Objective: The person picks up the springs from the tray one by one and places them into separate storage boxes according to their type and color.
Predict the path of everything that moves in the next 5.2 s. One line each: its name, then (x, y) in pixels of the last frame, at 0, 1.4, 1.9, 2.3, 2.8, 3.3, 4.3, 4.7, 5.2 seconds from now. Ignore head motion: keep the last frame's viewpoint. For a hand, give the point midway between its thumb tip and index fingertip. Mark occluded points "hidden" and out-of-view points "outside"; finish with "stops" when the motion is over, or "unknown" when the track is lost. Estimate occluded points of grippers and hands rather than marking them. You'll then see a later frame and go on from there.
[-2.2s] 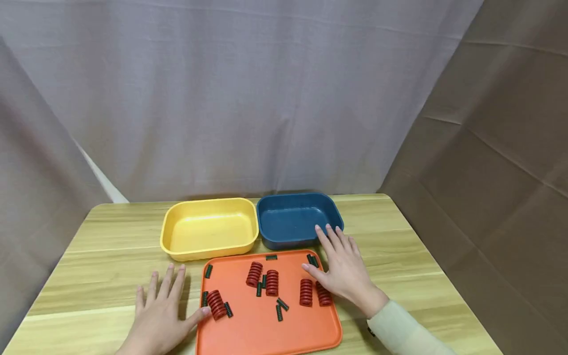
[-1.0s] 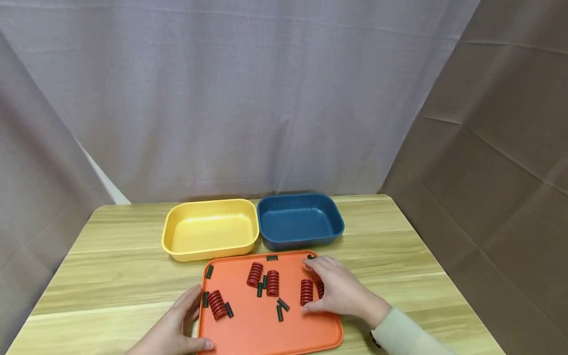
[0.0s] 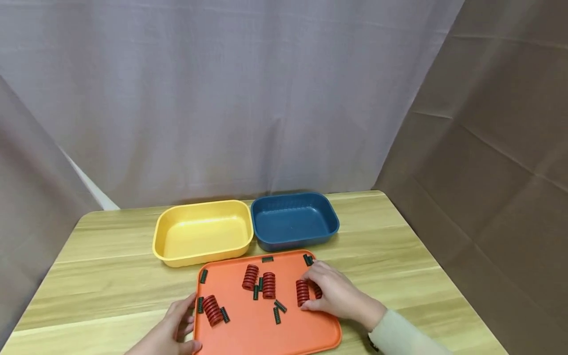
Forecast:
red coil spring: (303, 293) (302, 284) (301, 252) (301, 226) (300, 221) (298, 224) (300, 238) stops
right hand: (309, 293) (309, 281) (309, 250) (309, 223) (308, 219) (306, 221) (307, 218) (308, 232) (315, 253)

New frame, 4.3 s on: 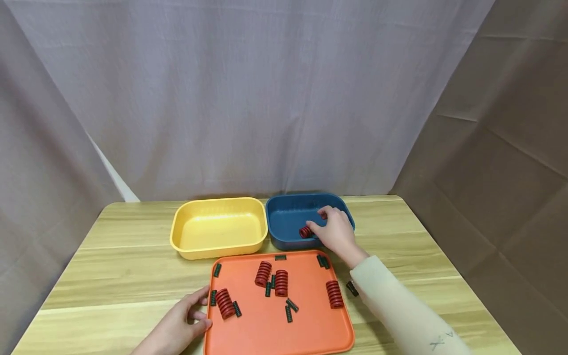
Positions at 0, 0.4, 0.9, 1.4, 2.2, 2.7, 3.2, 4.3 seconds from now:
small dark green spring: (326, 262) (326, 262) (326, 262) (326, 262) (325, 259) (324, 258) (315, 251) (273, 229)
right hand: (321, 218) (322, 232) (329, 254) (331, 262) (327, 260) (329, 259) (323, 251) (280, 230)

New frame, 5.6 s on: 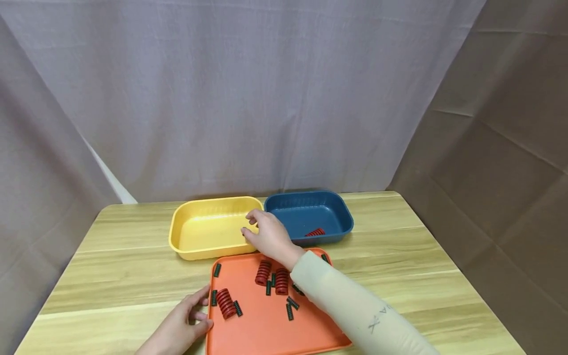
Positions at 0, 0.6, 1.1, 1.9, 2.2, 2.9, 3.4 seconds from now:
small dark green spring: hidden hidden hidden (324, 259) (325, 259) (301, 246) (258, 224)
right hand: (254, 224) (271, 228) (314, 249) (330, 258) (330, 258) (307, 245) (263, 223)

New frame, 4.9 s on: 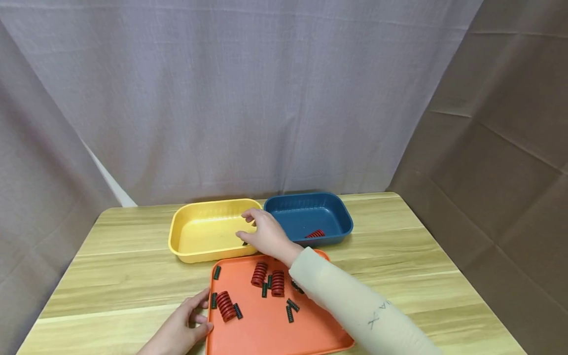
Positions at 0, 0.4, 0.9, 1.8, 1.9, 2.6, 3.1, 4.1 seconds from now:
red coil spring: hidden (336, 296) (336, 296) (335, 290) (334, 290) (334, 290) (331, 282) (325, 241)
right hand: (250, 225) (275, 236) (313, 261) (336, 291) (336, 292) (336, 293) (334, 282) (329, 240)

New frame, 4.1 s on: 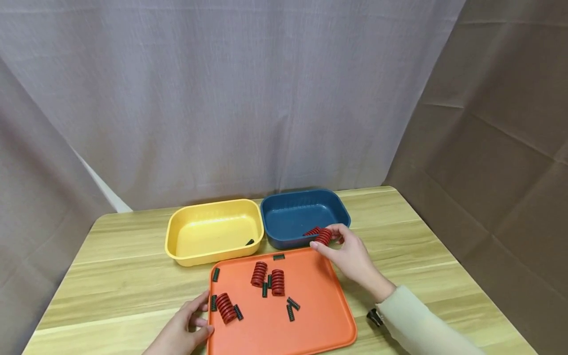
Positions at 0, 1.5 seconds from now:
red coil spring: (323, 238) (302, 213)
right hand: (327, 237) (308, 214)

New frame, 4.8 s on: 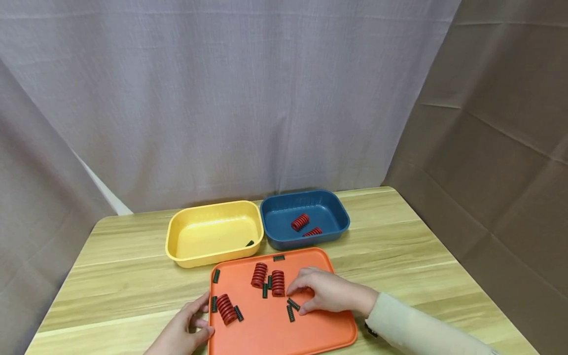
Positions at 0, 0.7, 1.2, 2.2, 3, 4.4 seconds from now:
small dark green spring: (294, 305) (294, 304) (294, 286) (254, 236) (231, 227) (240, 246)
right hand: (301, 302) (302, 303) (303, 287) (263, 237) (239, 228) (252, 227)

